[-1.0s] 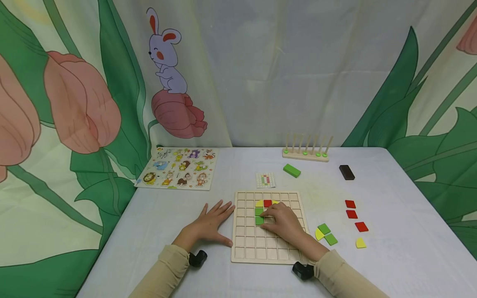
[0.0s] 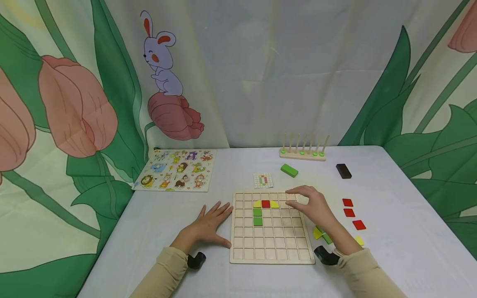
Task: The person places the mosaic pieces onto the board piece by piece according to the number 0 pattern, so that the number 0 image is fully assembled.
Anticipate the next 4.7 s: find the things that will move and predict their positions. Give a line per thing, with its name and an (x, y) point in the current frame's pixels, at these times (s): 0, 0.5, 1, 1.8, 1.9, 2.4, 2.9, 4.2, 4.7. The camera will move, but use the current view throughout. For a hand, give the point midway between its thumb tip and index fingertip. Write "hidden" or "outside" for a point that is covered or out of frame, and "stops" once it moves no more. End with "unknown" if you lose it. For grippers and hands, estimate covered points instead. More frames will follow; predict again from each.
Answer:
green square tile: (328, 238) (328, 238) (328, 238) (328, 237) (328, 234) (321, 218) (281, 213) (259, 230) (260, 231)
right hand: (289, 199) (328, 215) (331, 240) (330, 240) (331, 237) (325, 220) (285, 216) (261, 233) (261, 234)

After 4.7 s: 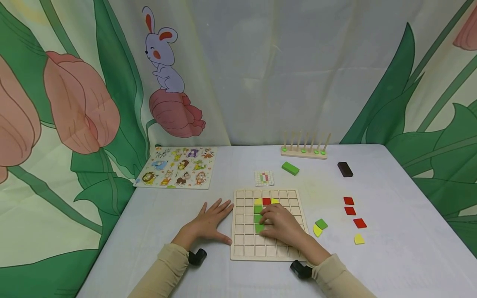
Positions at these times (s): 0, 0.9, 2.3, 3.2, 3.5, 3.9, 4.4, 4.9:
red square tile: (349, 200) (349, 200) (349, 200) (350, 199) (340, 191) (303, 192) (281, 205) (278, 207)
right hand: (262, 231) (269, 216) (350, 200) (352, 198) (342, 193) (306, 195) (282, 206) (280, 208)

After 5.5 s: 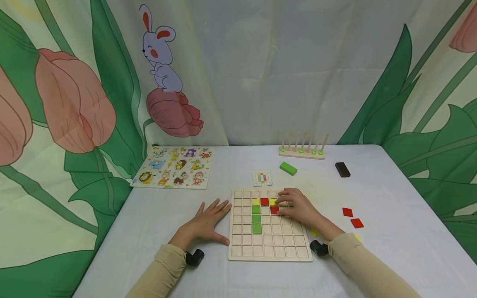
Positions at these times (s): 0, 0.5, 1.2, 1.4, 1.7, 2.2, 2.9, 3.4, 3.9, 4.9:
red square tile: (357, 223) (357, 223) (357, 223) (357, 223) (357, 223) (357, 223) (357, 222) (359, 211) (305, 211) (276, 214)
right hand: (279, 209) (281, 210) (287, 201) (294, 196) (321, 190) (360, 218) (360, 222) (364, 212) (310, 214) (279, 216)

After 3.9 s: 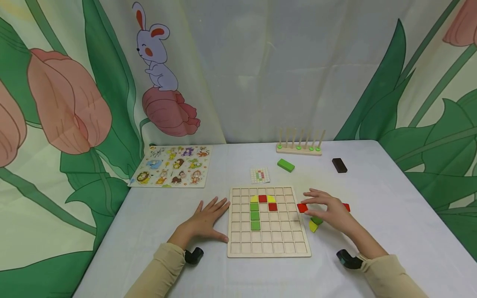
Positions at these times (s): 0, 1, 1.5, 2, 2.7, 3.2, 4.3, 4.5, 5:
red square tile: (303, 208) (274, 211) (275, 213) stops
right hand: (307, 210) (277, 213) (277, 215) (278, 216) (276, 217) (275, 218) (317, 186) (339, 183) (350, 201)

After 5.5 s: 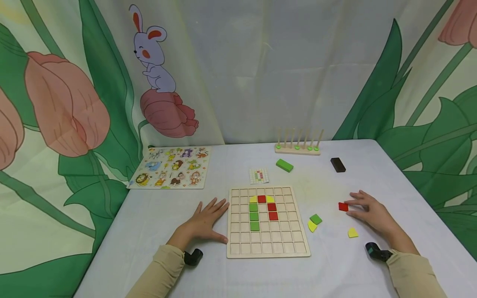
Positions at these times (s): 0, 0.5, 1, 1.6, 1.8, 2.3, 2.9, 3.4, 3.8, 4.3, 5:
red square tile: (344, 207) (343, 206) (342, 206) (344, 200) (344, 197) (320, 195) (297, 194) (284, 197) (276, 201) (273, 219) (275, 224)
right hand: (349, 207) (349, 207) (348, 208) (350, 203) (350, 199) (326, 197) (303, 196) (290, 198) (281, 203) (277, 222) (279, 227)

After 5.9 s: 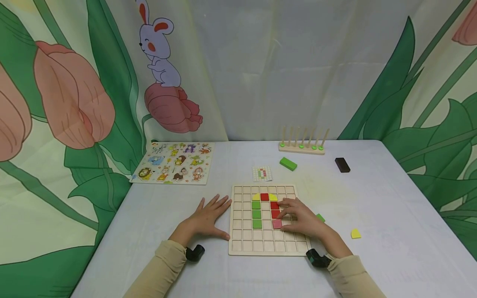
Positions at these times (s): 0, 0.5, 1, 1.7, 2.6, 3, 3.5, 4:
right hand: (282, 226) (281, 224) (308, 194) (330, 204) (317, 227) stops

